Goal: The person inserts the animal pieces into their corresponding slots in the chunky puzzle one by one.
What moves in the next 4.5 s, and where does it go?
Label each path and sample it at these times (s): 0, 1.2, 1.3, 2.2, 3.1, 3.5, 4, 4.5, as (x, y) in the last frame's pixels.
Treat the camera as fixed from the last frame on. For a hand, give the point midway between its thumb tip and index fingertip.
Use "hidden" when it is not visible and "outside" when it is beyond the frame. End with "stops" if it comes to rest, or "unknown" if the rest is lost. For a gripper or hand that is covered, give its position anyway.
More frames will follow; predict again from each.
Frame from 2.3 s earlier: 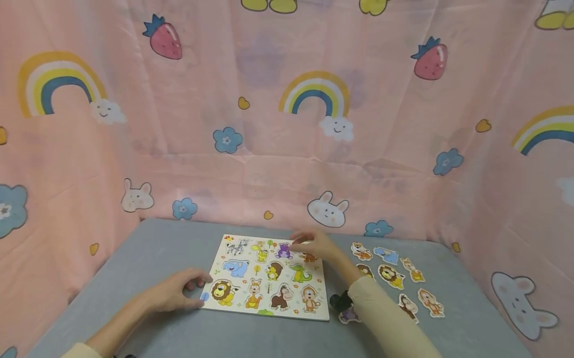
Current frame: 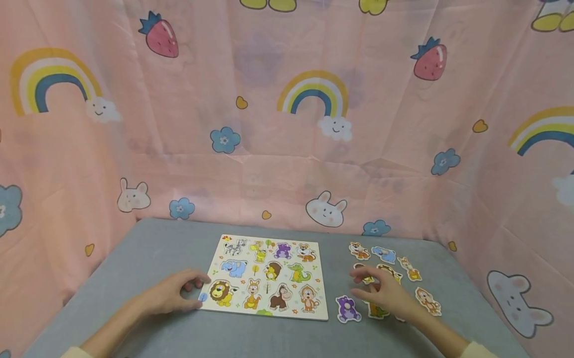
purple hippo puzzle piece: (348, 309) (348, 309) (348, 309) (344, 308) (338, 278) (326, 268) (319, 264) (313, 259)
right hand: (358, 282) (355, 302) (353, 302) (350, 304) (344, 275) (332, 266) (326, 261) (321, 256)

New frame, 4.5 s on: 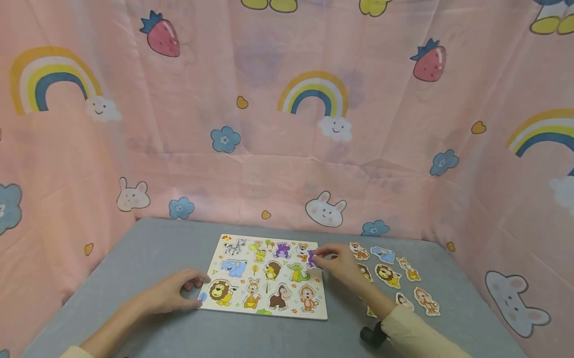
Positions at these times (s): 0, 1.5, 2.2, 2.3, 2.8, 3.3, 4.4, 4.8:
purple hippo puzzle piece: (313, 259) (297, 245) (288, 243) (287, 243) (282, 246) stops
right hand: (321, 256) (305, 241) (297, 239) (296, 239) (291, 242) (289, 245) stops

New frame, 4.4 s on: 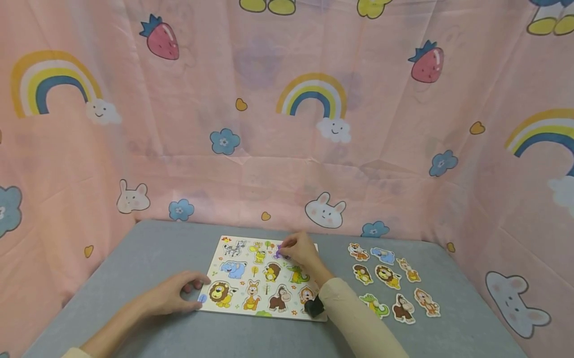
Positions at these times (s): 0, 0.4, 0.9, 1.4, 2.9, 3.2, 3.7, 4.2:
right hand: (288, 248) (289, 248) (298, 243) (309, 242) (364, 242) (363, 244) stops

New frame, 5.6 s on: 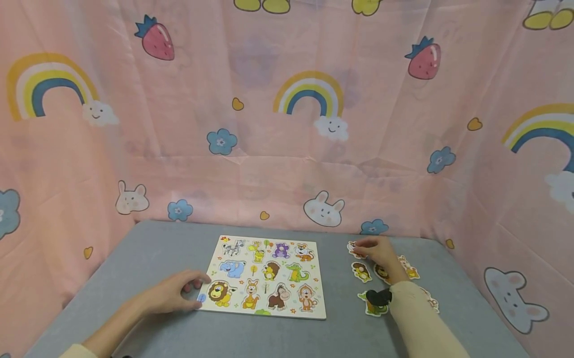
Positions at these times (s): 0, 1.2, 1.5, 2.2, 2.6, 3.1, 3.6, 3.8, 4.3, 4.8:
orange tiger puzzle piece: (356, 250) (346, 244) (339, 242) (325, 247) (314, 247) (306, 247) (304, 249) stops
right hand: (362, 246) (353, 239) (346, 239) (332, 243) (321, 244) (314, 244) (311, 246) stops

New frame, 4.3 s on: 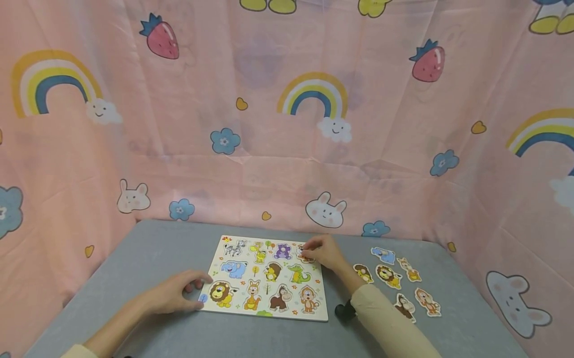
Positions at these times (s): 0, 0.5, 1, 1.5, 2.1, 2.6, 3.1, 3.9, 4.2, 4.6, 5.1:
right hand: (311, 250) (311, 251) (311, 250) (312, 251) (319, 244) (340, 238) (363, 240) (392, 242) (395, 241) (393, 239) (389, 243)

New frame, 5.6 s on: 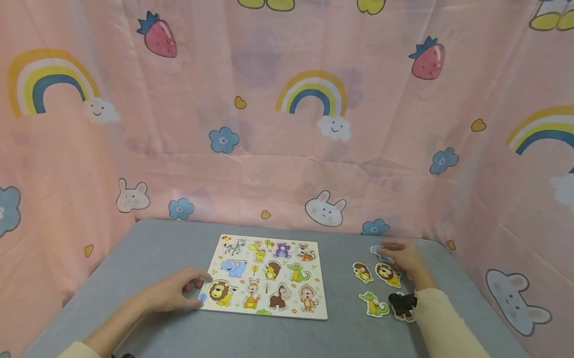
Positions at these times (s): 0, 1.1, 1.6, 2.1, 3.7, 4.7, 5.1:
blue elephant puzzle piece: (380, 254) (380, 254) (376, 251) (374, 246) (343, 248) (313, 250) (307, 249)
right hand: (386, 246) (386, 250) (384, 247) (381, 242) (351, 245) (319, 247) (314, 246)

